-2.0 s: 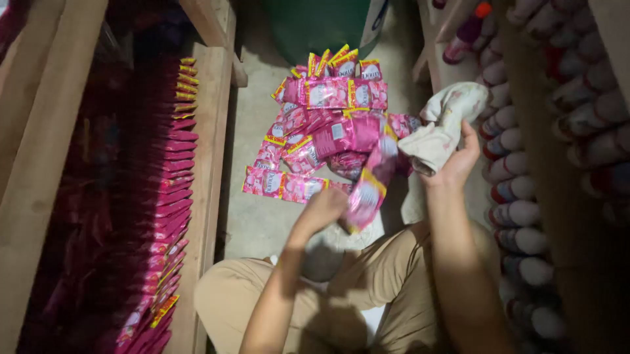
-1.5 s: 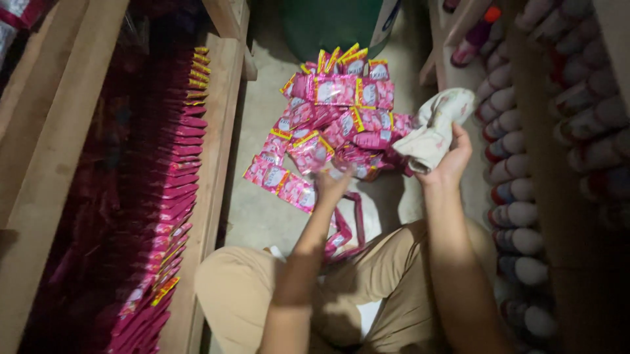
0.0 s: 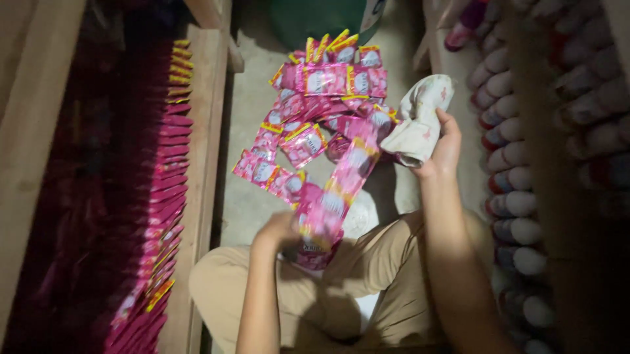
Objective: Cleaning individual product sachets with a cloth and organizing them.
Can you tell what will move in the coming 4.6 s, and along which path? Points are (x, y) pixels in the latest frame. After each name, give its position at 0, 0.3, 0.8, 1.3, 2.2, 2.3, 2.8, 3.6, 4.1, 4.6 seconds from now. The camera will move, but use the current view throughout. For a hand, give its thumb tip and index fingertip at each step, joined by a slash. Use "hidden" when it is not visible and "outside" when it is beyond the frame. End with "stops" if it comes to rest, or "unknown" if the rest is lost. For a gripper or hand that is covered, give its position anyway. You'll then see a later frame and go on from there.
white cloth: (418, 122) (415, 124) (417, 125) (390, 125) (289, 167) (297, 160) (287, 180) (299, 168) (302, 162) (306, 165)
strip of pink Downy sachets: (333, 202) (325, 218) (335, 217) (327, 207) (316, 224) (315, 219) (310, 221) (318, 218) (314, 215) (311, 206)
left hand: (303, 235)/(303, 224) (326, 202)/(320, 189) (336, 211)/(358, 192) (313, 169)/(319, 170) (279, 178)/(308, 165) (279, 176)/(315, 164) (272, 176)/(301, 163) (293, 178)/(310, 167) (285, 170)/(308, 159) (268, 167)/(298, 155)
right hand: (439, 109)/(420, 101) (435, 111)/(416, 102) (439, 114)/(421, 105) (398, 116)/(390, 108) (300, 199)/(288, 181) (303, 183)/(301, 165) (304, 195)/(289, 174) (308, 192)/(294, 173) (312, 191)/(296, 175) (318, 190)/(302, 180)

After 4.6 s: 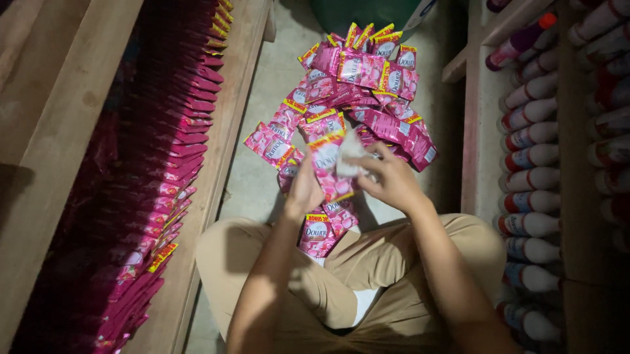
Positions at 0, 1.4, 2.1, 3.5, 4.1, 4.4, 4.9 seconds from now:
white cloth: (351, 154) (350, 166) (335, 163) (351, 150) (329, 174) (332, 165) (333, 163)
strip of pink Downy sachets: (332, 197) (330, 198) (330, 214) (327, 190) (325, 206) (328, 202) (325, 198)
left hand: (307, 146)/(338, 142) (305, 147)/(330, 138) (313, 156)/(343, 152) (300, 142)/(329, 133) (309, 147)/(332, 147) (312, 150)/(323, 146) (301, 143)/(315, 133)
right hand: (357, 183)/(343, 169) (352, 188)/(342, 168) (345, 183)/(341, 166) (351, 182)/(344, 163) (338, 197)/(326, 179) (342, 185)/(334, 166) (341, 183)/(333, 164)

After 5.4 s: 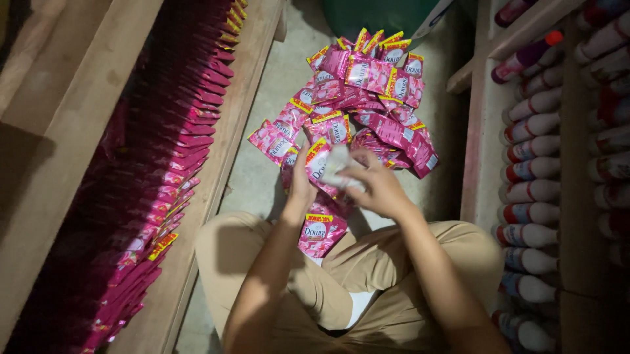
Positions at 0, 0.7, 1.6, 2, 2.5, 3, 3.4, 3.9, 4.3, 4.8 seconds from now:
white cloth: (341, 168) (335, 169) (345, 158) (350, 157) (376, 189) (365, 160) (356, 160) (338, 170) (342, 172) (364, 168)
strip of pink Downy sachets: (327, 195) (329, 206) (330, 193) (331, 188) (331, 184) (333, 180) (328, 180) (320, 178) stops
left hand: (303, 144)/(322, 140) (307, 152)/(340, 147) (301, 146)/(334, 137) (295, 144)/(334, 134) (335, 167)/(342, 161) (323, 155)/(348, 155) (316, 150)/(346, 149) (304, 146)/(341, 149) (305, 146)/(343, 150) (311, 149)/(330, 141)
right hand: (347, 196)/(339, 181) (347, 189)/(343, 173) (347, 187)/(338, 172) (355, 179)/(346, 163) (363, 175)/(358, 164) (363, 165)/(375, 140) (352, 173)/(353, 159) (349, 188)/(344, 172) (349, 191)/(346, 175) (359, 179)/(360, 163)

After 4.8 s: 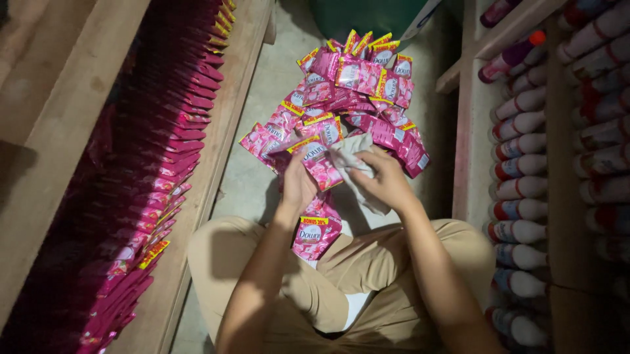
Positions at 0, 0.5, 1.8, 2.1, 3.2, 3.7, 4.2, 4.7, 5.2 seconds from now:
white cloth: (356, 167) (351, 179) (347, 181) (341, 184) (359, 164) (343, 162) (332, 182) (364, 194) (334, 170)
strip of pink Downy sachets: (316, 175) (312, 169) (320, 188) (319, 189) (322, 167) (314, 163) (318, 161) (329, 171) (314, 157)
left hand: (303, 149)/(321, 141) (307, 153)/(316, 144) (315, 160)/(336, 154) (310, 161)/(327, 150) (306, 155)/(328, 145) (298, 149)/(328, 142) (302, 147)/(336, 145) (311, 153)/(328, 145) (315, 158)/(335, 152)
right hand: (352, 178)/(352, 162) (350, 180)/(352, 163) (343, 199)/(338, 179) (342, 206)/(336, 188) (355, 175)/(358, 154) (349, 182)/(345, 158) (340, 205)/(326, 186) (350, 189)/(346, 172) (333, 194)/(332, 174)

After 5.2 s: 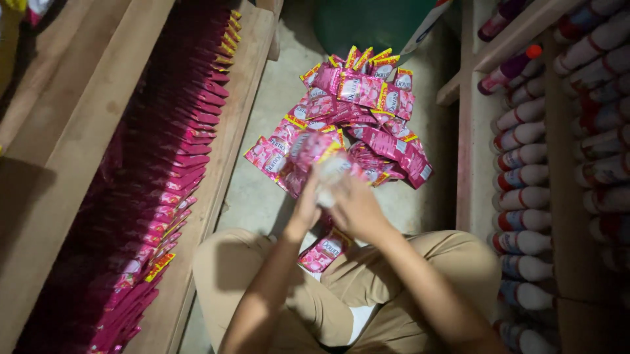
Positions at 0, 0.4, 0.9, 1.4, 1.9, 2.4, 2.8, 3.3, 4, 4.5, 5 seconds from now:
white cloth: (332, 179) (331, 179) (355, 181) (354, 197) (337, 179) (346, 184) (354, 175) (357, 186) (340, 193) (364, 185) (357, 189)
strip of pink Downy sachets: (313, 167) (314, 164) (324, 167) (322, 169) (319, 165) (318, 163) (320, 161) (329, 164) (328, 175) stops
left hand: (313, 168)/(333, 161) (309, 167)/(324, 161) (321, 171)/(329, 174) (320, 172)/(324, 163) (314, 170)/(321, 161) (318, 171)/(322, 163) (312, 167)/(322, 162) (328, 182)/(325, 173) (318, 168)/(306, 145) (333, 176)/(337, 158) (321, 174)/(327, 159)
right hand: (332, 203)/(330, 183) (336, 202)/(333, 175) (351, 188)/(352, 158) (353, 184)/(352, 170) (345, 201)/(333, 173) (345, 194)/(338, 163) (350, 188)/(345, 163) (360, 173)/(363, 161) (346, 205)/(343, 184) (363, 189)/(362, 164) (354, 190)/(356, 162)

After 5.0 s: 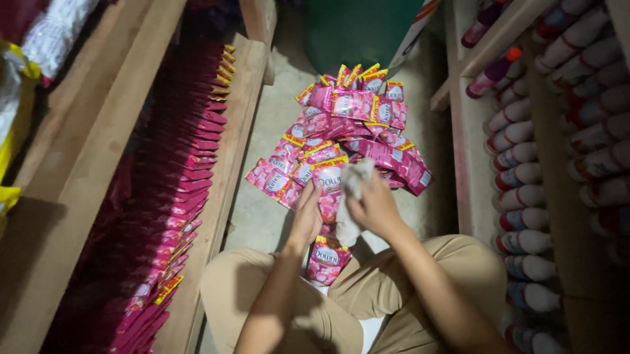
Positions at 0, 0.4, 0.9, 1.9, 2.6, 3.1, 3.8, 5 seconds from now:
white cloth: (351, 197) (355, 200) (349, 204) (344, 194) (351, 196) (366, 197) (323, 196) (348, 187)
strip of pink Downy sachets: (328, 187) (329, 186) (320, 183) (329, 201) (328, 198) (332, 186) (310, 178) (323, 195)
left hand: (319, 185)/(323, 171) (325, 190)/(322, 170) (322, 192)/(322, 181) (314, 185)/(332, 176) (310, 181)/(331, 170) (337, 196)/(351, 186) (303, 181)/(331, 173) (315, 179)/(343, 175)
right hand: (349, 198)/(348, 171) (352, 194)/(351, 172) (349, 194)/(348, 188) (342, 218)/(342, 200) (339, 213)/(335, 181) (364, 184)/(363, 176) (333, 216)/(325, 198) (343, 194)/(346, 177)

